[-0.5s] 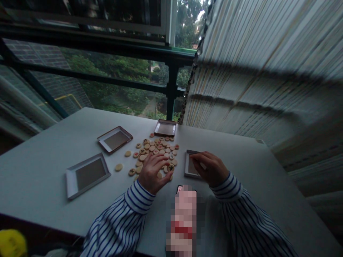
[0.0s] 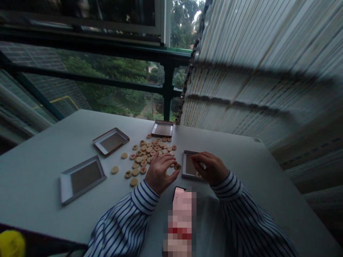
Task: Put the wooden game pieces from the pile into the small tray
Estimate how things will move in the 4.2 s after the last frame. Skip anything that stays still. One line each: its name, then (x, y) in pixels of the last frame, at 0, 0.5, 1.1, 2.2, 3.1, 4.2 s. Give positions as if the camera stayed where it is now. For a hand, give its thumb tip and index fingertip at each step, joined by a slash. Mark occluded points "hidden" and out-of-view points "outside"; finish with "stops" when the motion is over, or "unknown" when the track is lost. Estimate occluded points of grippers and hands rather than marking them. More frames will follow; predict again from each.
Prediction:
round wooden piece with black character: (177, 166) (186, 162) (186, 167) stops
left hand: (178, 170)/(177, 163) (186, 165)/(185, 159) (186, 170)/(186, 164) (185, 168)/(184, 164) (186, 169)/(185, 164) (184, 167)/(185, 164)
right hand: (194, 161)/(190, 159) (193, 163)/(189, 161) (190, 166)/(188, 164) stops

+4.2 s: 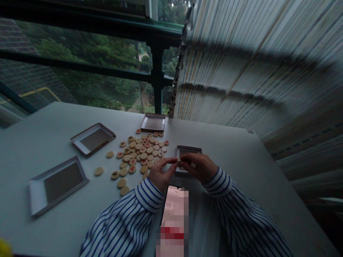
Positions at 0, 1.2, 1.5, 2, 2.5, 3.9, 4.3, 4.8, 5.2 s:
round wooden piece with black character: (178, 162) (177, 160) (179, 160) (183, 160) (186, 158) (185, 167) stops
left hand: (176, 165)/(178, 161) (176, 164)/(176, 160) (176, 163)/(177, 160) (174, 163)/(176, 160) (178, 170)/(179, 163) stops
right hand: (181, 164)/(180, 162) (180, 167)/(178, 160) (180, 167)/(178, 160) (184, 165)/(181, 159) (189, 163)/(186, 160) (186, 168)/(186, 167) stops

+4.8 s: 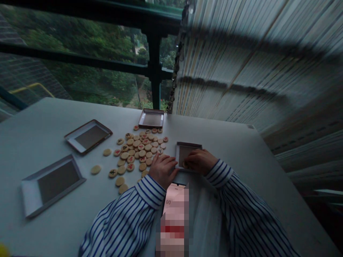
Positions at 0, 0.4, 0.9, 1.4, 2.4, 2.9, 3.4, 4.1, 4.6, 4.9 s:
left hand: (178, 168)/(178, 163) (178, 168)/(178, 163) (177, 169)/(179, 163) (178, 168)/(178, 163) (178, 168)/(178, 163) (177, 165)/(177, 161) (171, 160)/(173, 157) (160, 164)/(162, 160) (118, 166)/(120, 161) (113, 168)/(115, 164)
right hand: (188, 163)/(185, 164) (188, 164)/(184, 165) (188, 166)/(185, 167) (188, 166)/(184, 166) (190, 162)/(185, 162) (195, 151)/(190, 149) (199, 149)/(194, 147) (197, 150)/(192, 148) (187, 159)/(181, 156) (184, 162)/(178, 158)

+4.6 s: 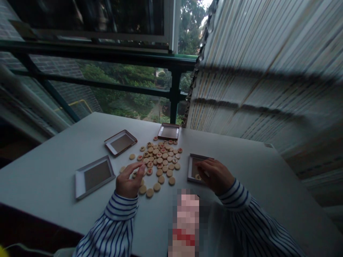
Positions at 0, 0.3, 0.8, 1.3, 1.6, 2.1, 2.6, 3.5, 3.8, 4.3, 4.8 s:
left hand: (143, 167)/(144, 164) (138, 169)/(139, 166) (140, 175)/(142, 171) (159, 172)/(162, 166) (159, 177)/(162, 172) (162, 181)/(165, 176) (163, 182)/(165, 176) (166, 182)/(165, 176) (166, 183)/(166, 177) (164, 183)/(165, 176) (162, 181)/(163, 173)
right hand: (200, 169)/(194, 166) (196, 171)/(191, 167) (188, 176)/(184, 173) (175, 183)/(174, 180) (173, 184)/(174, 181) (173, 182)/(174, 182) (172, 182)/(172, 181) (168, 180)/(168, 180) (169, 178)/(168, 177) (169, 183)/(166, 177) (169, 185)/(168, 177)

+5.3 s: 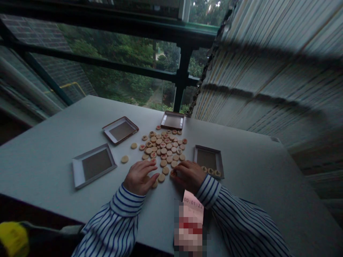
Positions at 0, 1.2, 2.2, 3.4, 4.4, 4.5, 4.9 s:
round wooden piece with red character: (155, 183) (152, 173) (153, 165) (155, 172) stops
left hand: (157, 174)/(157, 168) (154, 177)/(153, 168) (150, 168)/(153, 163) (137, 162)/(141, 157) (144, 149)/(148, 146) (144, 149)/(148, 146) (152, 154)/(153, 148)
right hand: (174, 176)/(174, 171) (174, 174)/(172, 166) (160, 172)/(156, 164) (155, 171)/(159, 170) (163, 154)/(164, 153) (162, 153)/(164, 153) (161, 151)/(161, 151)

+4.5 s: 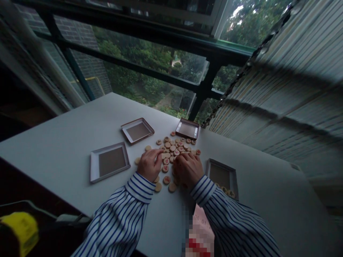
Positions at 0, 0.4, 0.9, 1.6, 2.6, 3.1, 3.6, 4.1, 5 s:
round wooden piece with dark character: hidden (176, 158) (173, 160) (170, 165) hidden hidden hidden hidden hidden
round wooden game piece: hidden hidden hidden hidden hidden hidden hidden (178, 178) (181, 172)
left hand: (161, 155)/(164, 151) (167, 160)/(169, 154) (173, 165)/(174, 157) (172, 169)/(172, 163) (171, 171)/(173, 164) (170, 169)/(173, 162) (171, 166)/(173, 162) (171, 167)/(173, 163) (179, 179)/(181, 167)
right hand: (176, 161)/(177, 161) (176, 159)/(176, 159) (177, 159)/(176, 158) (183, 155)/(181, 155) (182, 157)/(181, 156) (184, 160)/(182, 158) (180, 182)/(178, 178) (179, 182)/(179, 180) (184, 174)/(182, 173)

